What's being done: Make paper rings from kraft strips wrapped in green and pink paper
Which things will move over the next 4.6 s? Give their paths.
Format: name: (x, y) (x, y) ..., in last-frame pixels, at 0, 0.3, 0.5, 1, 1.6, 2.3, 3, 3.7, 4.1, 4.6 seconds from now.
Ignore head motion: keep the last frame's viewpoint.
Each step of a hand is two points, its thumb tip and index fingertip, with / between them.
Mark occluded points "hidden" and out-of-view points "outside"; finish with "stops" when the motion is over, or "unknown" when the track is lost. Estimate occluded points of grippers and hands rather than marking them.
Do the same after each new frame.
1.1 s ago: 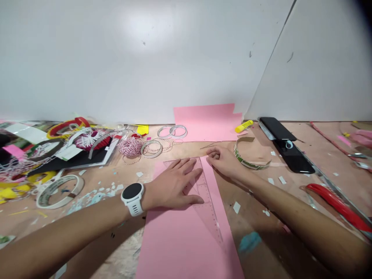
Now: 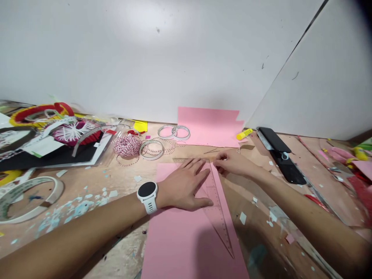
large pink paper sheet: (186, 229) (186, 229) (186, 229) (186, 229) (186, 229) (186, 229) (186, 229) (188, 235) (189, 237) (189, 238)
pink paper strip: hidden hidden hidden hidden hidden (214, 176) (215, 181) (215, 186) (216, 190) (209, 201)
right hand: (214, 165)/(216, 168) (214, 166)/(217, 169) (214, 167)/(217, 169) (211, 165)/(216, 169) (213, 166)/(215, 171) (215, 176)/(218, 183) (216, 186)/(221, 192) (220, 194)/(224, 202) (224, 202)/(226, 209) (226, 211)/(225, 215)

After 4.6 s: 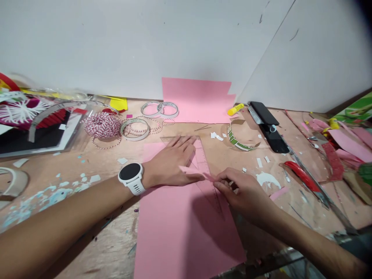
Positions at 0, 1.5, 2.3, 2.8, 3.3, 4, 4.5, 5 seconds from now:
large pink paper sheet: (183, 209) (182, 224) (182, 219) (183, 225) (182, 230) (186, 231) (189, 234) (192, 236)
clear triangular ruler: (200, 167) (202, 176) (203, 180) (204, 181) (207, 190) (207, 190) (208, 193) (207, 197)
pink paper strip: (201, 174) (196, 191) (201, 208) (209, 220) (210, 222) (210, 215) (227, 249) outside
left hand: (204, 180)/(199, 147) (203, 183)/(202, 156) (208, 195)/(202, 158) (209, 198)/(202, 159) (209, 206)/(206, 173) (211, 205)/(211, 171) (220, 214)/(210, 172) (219, 215)/(210, 172)
right hand: (218, 182)/(216, 185) (218, 189)/(218, 193) (228, 206)/(221, 208) (228, 207)/(223, 208) (229, 206)/(223, 209) (231, 219)/(222, 213) (239, 238)/(226, 222) outside

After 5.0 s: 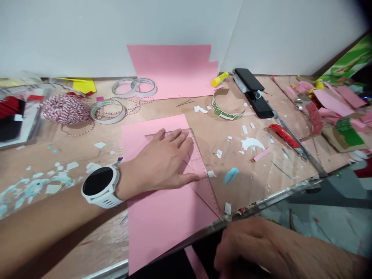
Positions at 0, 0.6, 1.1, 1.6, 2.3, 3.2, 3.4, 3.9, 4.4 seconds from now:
large pink paper sheet: (169, 194) (169, 185) (170, 183) (159, 109) (144, 80) stops
clear triangular ruler: (194, 166) (188, 162) (188, 162) (165, 84) (121, 84) stops
pink paper strip: (196, 262) (241, 118) (211, 116) (208, 122) (203, 130) (140, 121) stops
green printed kraft cardboard strip: (223, 113) (223, 113) (223, 113) (223, 113) (223, 113) (213, 113) (215, 112) (227, 135) (224, 123)
left hand: (203, 176)/(193, 142) (184, 150)/(166, 123) (176, 141)/(163, 126) (139, 69)/(132, 65) (207, 127)/(203, 133) (190, 80)/(187, 79) (198, 76)/(197, 83) (229, 118)/(230, 113) (217, 115)/(219, 123)
right hand: (237, 266)/(222, 275) (236, 109)/(235, 115) (223, 125)/(225, 120) unknown

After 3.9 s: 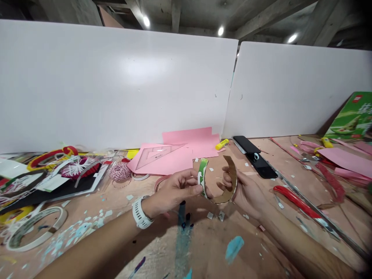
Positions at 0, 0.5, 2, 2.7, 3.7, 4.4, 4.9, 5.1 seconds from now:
green printed kraft cardboard strip: (218, 198) (213, 187) (212, 196) (215, 203) (209, 191) (207, 181) (206, 186) (205, 189)
left hand: (204, 189)/(207, 185) (198, 187)/(203, 190) (206, 195)/(206, 191) (209, 204)/(212, 199) (208, 209)/(211, 208) (201, 199)/(206, 199) (202, 194)/(201, 192) (204, 192)/(201, 188)
right hand: (232, 166)/(224, 170) (224, 187)/(227, 197) (219, 195)/(217, 200) (217, 209)/(221, 219) (214, 211)/(211, 213) (218, 201)/(208, 201) (211, 204)/(205, 187) (215, 202)/(206, 192)

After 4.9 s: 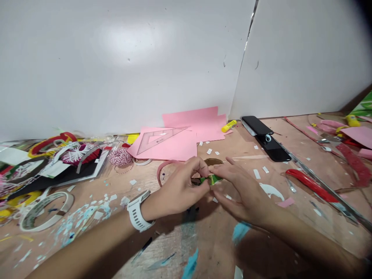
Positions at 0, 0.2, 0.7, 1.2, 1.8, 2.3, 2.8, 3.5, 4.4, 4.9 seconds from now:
pink paper strip: (161, 167) (161, 167) (161, 167) (161, 167) (161, 167) (161, 167) (161, 167) (161, 167) (161, 167) (159, 176)
green printed kraft cardboard strip: (213, 172) (211, 175) (212, 174) (213, 164) (220, 156) (218, 161) (219, 158) (217, 158) (216, 160) (202, 146)
left hand: (208, 182)/(206, 179) (211, 179)/(207, 175) (211, 183)/(212, 176) (211, 177)/(218, 168) (218, 177)/(221, 173) (211, 184)/(221, 181) (217, 179)/(221, 175) (216, 173)/(220, 169) (214, 185)/(222, 183) (202, 157)/(197, 166)
right hand: (218, 191)/(212, 174) (222, 188)/(213, 180) (220, 188)/(217, 173) (215, 185)/(226, 168) (224, 178)/(225, 170) (225, 185)/(222, 180) (226, 181)/(224, 174) (220, 185)/(226, 169) (240, 186)/(228, 184) (223, 181)/(220, 171)

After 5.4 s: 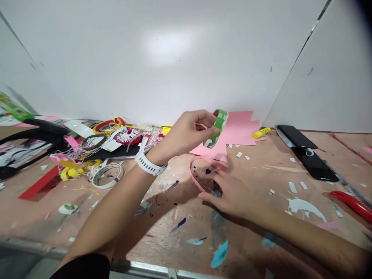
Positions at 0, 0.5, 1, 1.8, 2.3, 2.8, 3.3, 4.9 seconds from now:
pink paper strip: (194, 175) (199, 208) (235, 180) (263, 165) (267, 166) (263, 163) (255, 163) (222, 210)
green printed kraft cardboard strip: (217, 128) (238, 142) (252, 154) (258, 161) (259, 163) (255, 159) (250, 154) (240, 165)
left hand: (222, 132)/(221, 128) (242, 152)/(236, 150) (261, 163)/(266, 160) (266, 169)/(265, 153) (260, 171)/(265, 152) (255, 168)/(264, 149) (246, 162)/(261, 144) (168, 164)/(171, 161)
right hand: (203, 195)/(205, 181) (243, 197)/(228, 193) (263, 168)/(264, 167) (271, 161)/(266, 161) (272, 163)/(275, 155) (266, 166)/(264, 159) (260, 167)/(259, 153) (243, 173)/(243, 168)

